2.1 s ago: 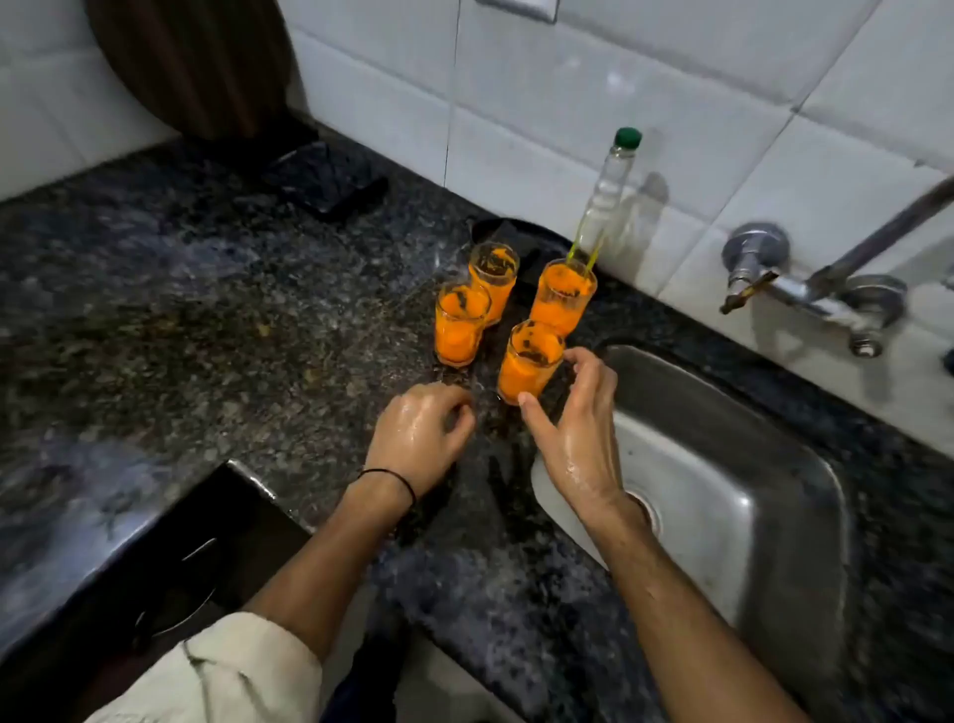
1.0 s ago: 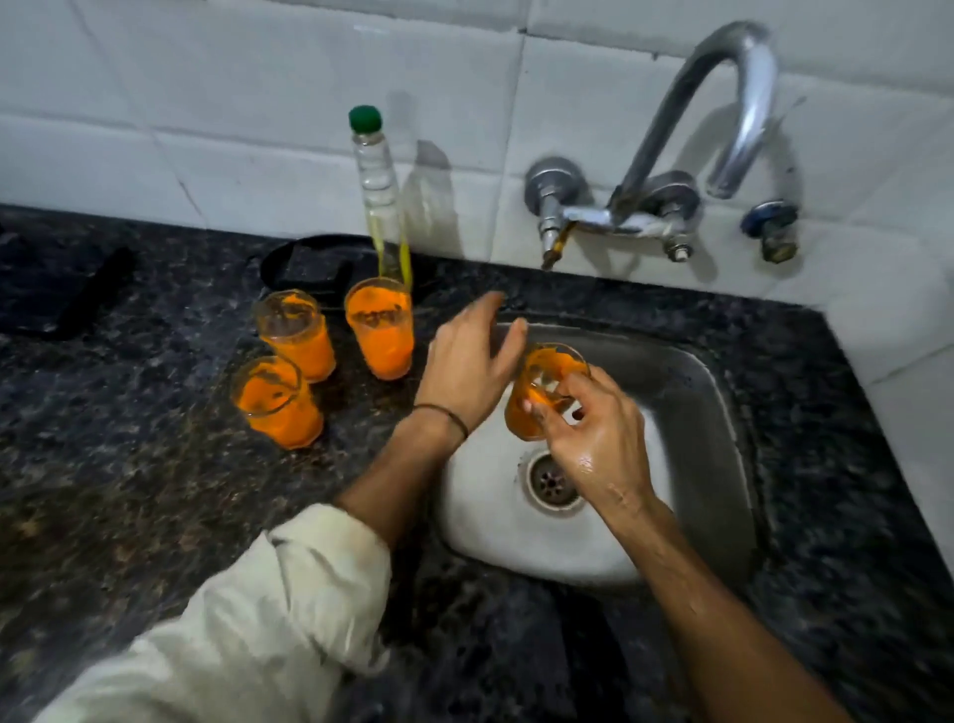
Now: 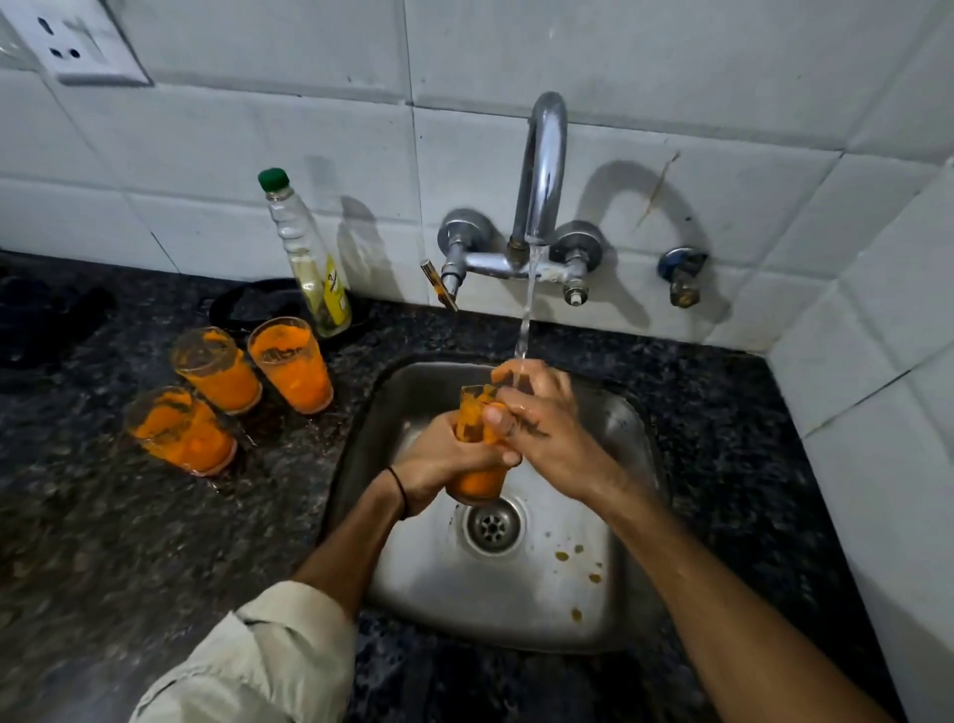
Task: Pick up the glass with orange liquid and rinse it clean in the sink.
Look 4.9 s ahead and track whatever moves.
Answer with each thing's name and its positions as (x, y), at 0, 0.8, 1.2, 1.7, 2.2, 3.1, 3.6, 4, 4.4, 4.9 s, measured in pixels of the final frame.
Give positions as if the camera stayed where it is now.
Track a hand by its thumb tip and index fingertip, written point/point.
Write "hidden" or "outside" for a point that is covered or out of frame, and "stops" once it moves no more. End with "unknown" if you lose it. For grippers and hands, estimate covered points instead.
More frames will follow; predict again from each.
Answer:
drinking glass: (480, 444) (491, 444) (491, 445) (490, 476) (478, 449) (482, 430) (495, 425) (492, 455) (500, 454) (497, 443)
left hand: (524, 459)/(518, 426) (530, 439)/(520, 419) (525, 433)/(514, 414) (528, 465)/(527, 436) (492, 492)/(492, 447) (499, 470)/(493, 430) (530, 456)/(500, 412) (513, 458)/(496, 434) (520, 451)/(514, 440) (514, 421)/(507, 418)
right hand: (485, 412)/(487, 425) (478, 390)/(492, 433) (477, 384)/(494, 426) (466, 401)/(481, 441) (523, 482)/(473, 465) (511, 473)/(470, 472) (492, 385)/(493, 429) (478, 401)/(485, 440) (485, 401)/(492, 442) (486, 387)/(489, 424)

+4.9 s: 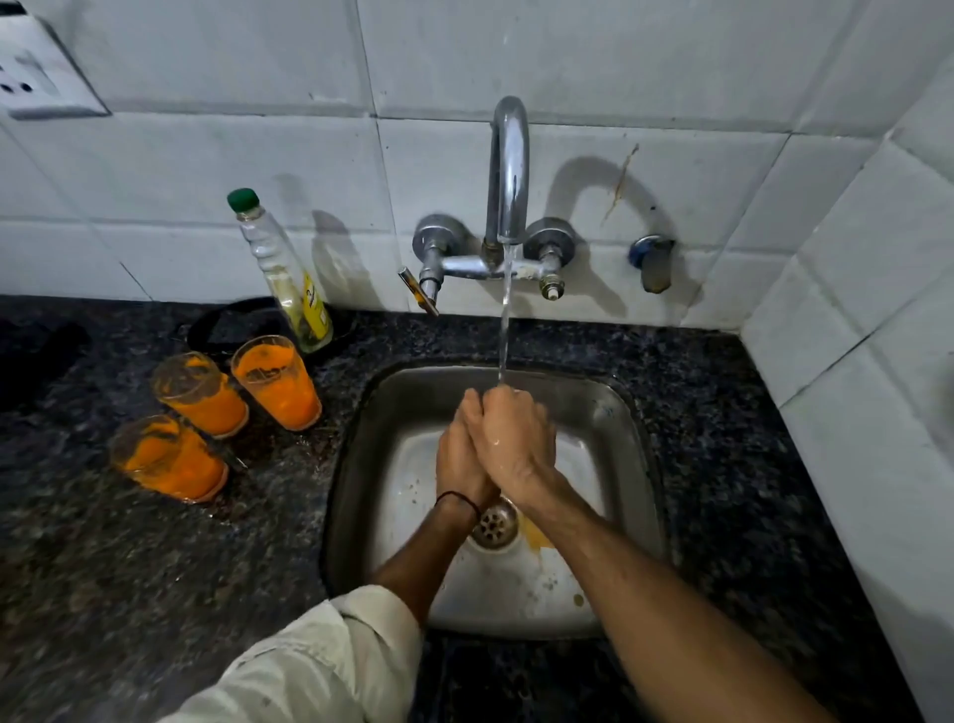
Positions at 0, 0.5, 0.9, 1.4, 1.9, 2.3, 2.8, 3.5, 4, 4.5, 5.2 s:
drinking glass: (489, 440) (486, 429) (516, 429) (487, 462) (480, 505) (492, 477) (492, 465) (483, 423) (491, 425) (479, 437) (471, 492)
left hand: (503, 417)/(497, 414) (500, 456)/(495, 418) (501, 417)/(503, 428) (495, 477)/(491, 442) (492, 503)/(503, 485) (525, 463)/(520, 438) (531, 466)/(531, 437) (485, 421)/(479, 422) (497, 434)/(489, 426) (498, 466)/(494, 420) (503, 510)/(505, 488)
right hand: (473, 386)/(479, 423) (493, 471)/(462, 449) (488, 430)/(472, 437) (475, 408)/(470, 432) (455, 449)/(471, 479) (459, 410)/(482, 446) (465, 397)/(485, 439) (460, 433)/(453, 440) (477, 449)/(467, 446) (480, 475)/(463, 455) (451, 447)/(474, 481)

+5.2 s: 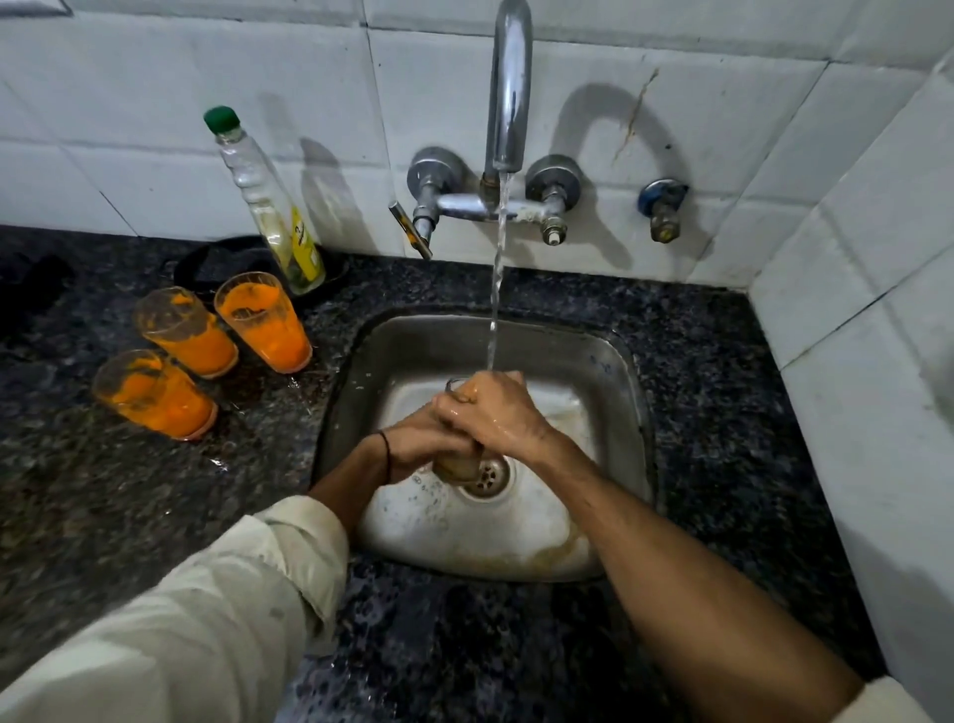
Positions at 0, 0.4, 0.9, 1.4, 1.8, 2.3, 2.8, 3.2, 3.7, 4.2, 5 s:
drinking glass: (459, 440) (480, 404) (481, 399) (472, 384) (471, 393) (471, 373) (484, 389) (456, 385) (460, 381) (475, 384) (447, 382)
left hand: (491, 458)/(494, 437) (505, 416)/(521, 390) (515, 393)/(511, 378) (500, 380)/(486, 369) (497, 372)/(490, 367) (483, 420)/(497, 365) (490, 431)/(511, 373) (473, 429)/(477, 381) (477, 419)/(476, 381) (491, 369)/(480, 372) (483, 387)/(473, 354)
right hand: (441, 394)/(462, 429) (445, 366)/(484, 395) (453, 347)/(480, 381) (447, 337)/(466, 376) (445, 339)/(461, 374) (535, 393)/(461, 396) (515, 403)/(470, 405) (506, 412)/(458, 413) (488, 415)/(460, 418) (467, 347)/(458, 369) (474, 325)/(449, 351)

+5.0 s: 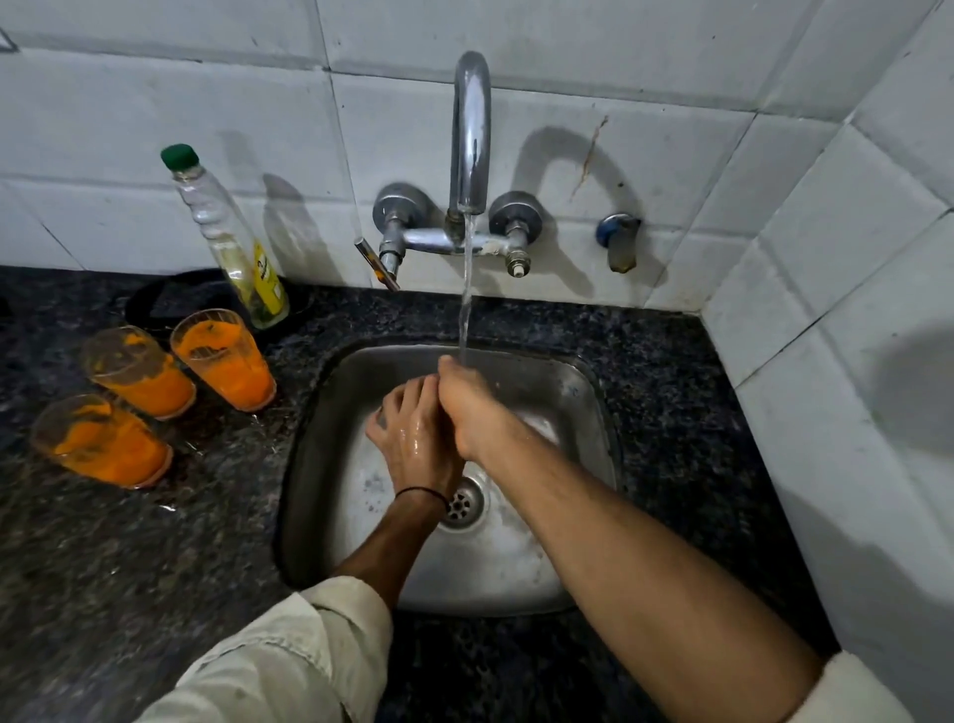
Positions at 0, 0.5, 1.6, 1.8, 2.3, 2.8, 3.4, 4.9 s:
drinking glass: (417, 414) (442, 427) (417, 467) (445, 480) (456, 440) (441, 445) (443, 417) (451, 445)
left hand: (454, 418)/(443, 385) (468, 470)/(470, 416) (450, 489)/(438, 442) (460, 484)/(470, 458) (488, 433)/(491, 406) (470, 443)/(477, 424) (461, 392)/(455, 399) (460, 436)/(457, 408)
right hand: (443, 357)/(419, 383) (453, 439)/(436, 422) (438, 409)/(431, 430) (405, 427)/(428, 451) (410, 391)/(439, 424) (410, 396)/(445, 430) (419, 351)/(443, 401) (464, 415)/(460, 426)

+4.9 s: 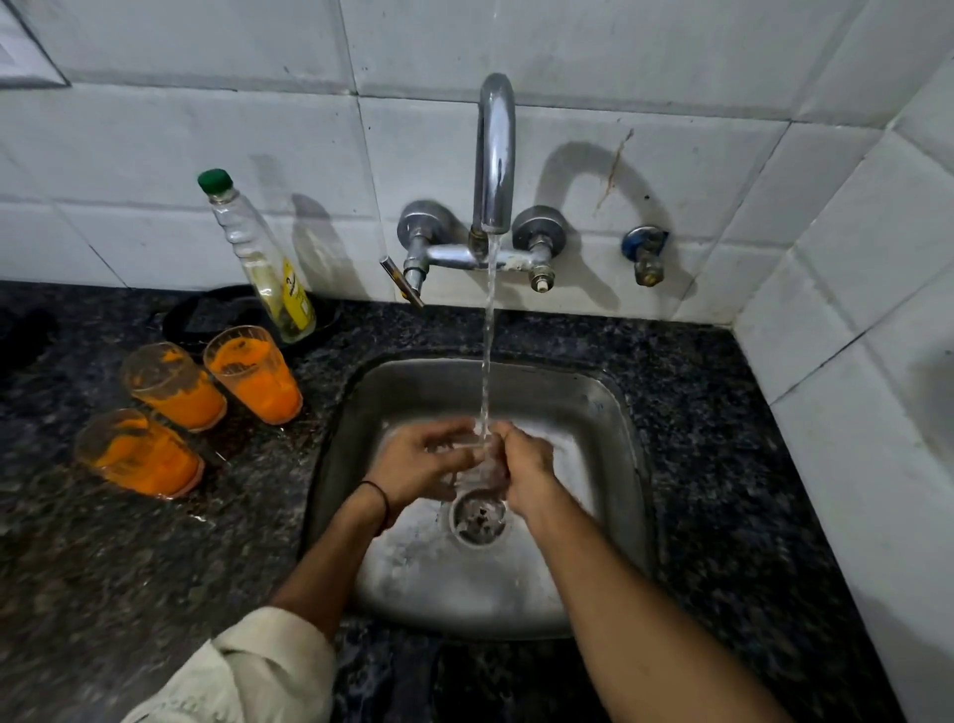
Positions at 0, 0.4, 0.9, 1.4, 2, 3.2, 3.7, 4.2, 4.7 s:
drinking glass: (474, 462) (463, 426) (478, 408) (475, 406) (467, 423) (64, 289) outside outside outside
left hand: (484, 453)/(480, 425) (474, 456)/(477, 428) (420, 339)/(389, 313) (431, 297)/(416, 301) (507, 442)/(474, 401) outside outside outside outside
right hand: (486, 430)/(483, 442) (431, 426)/(447, 445) (445, 383)/(481, 415) (452, 348)/(475, 398) (498, 436)/(483, 440) (51, 338)/(93, 311) outside outside outside

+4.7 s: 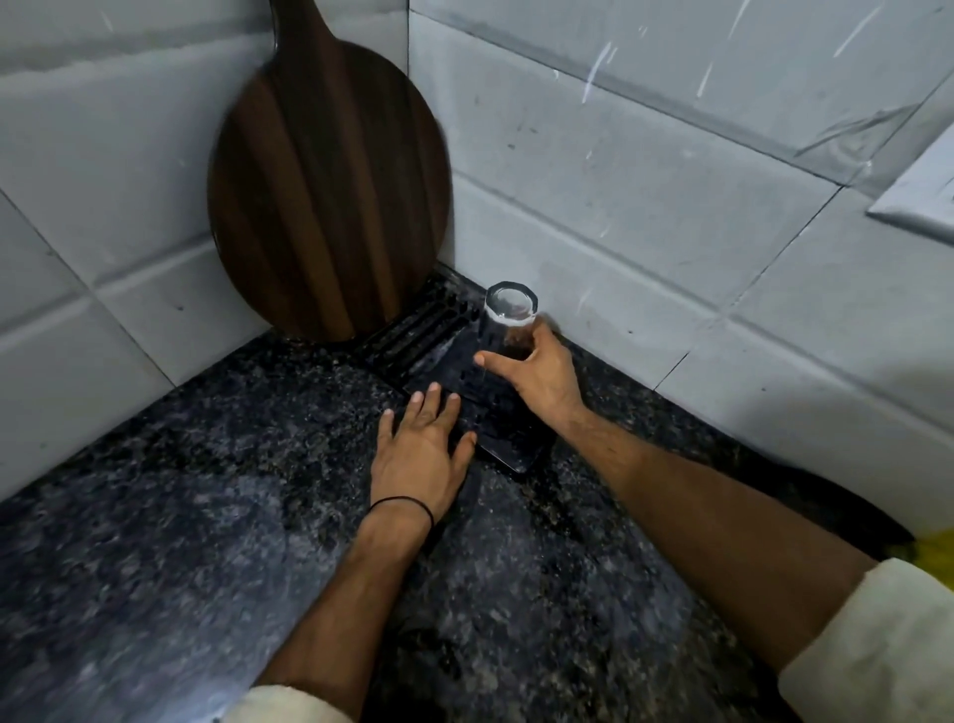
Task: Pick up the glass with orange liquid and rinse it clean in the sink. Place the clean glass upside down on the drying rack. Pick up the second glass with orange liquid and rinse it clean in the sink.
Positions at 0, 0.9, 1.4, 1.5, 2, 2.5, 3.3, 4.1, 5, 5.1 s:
drinking glass: (505, 328) (514, 346) (514, 346) (514, 346) (514, 346) hidden hidden hidden hidden hidden
left hand: (470, 427)/(452, 386) (634, 582)/(624, 565) outside outside outside outside outside outside outside outside
right hand: (477, 354)/(509, 330) (796, 593)/(785, 582) outside outside outside outside outside outside outside outside

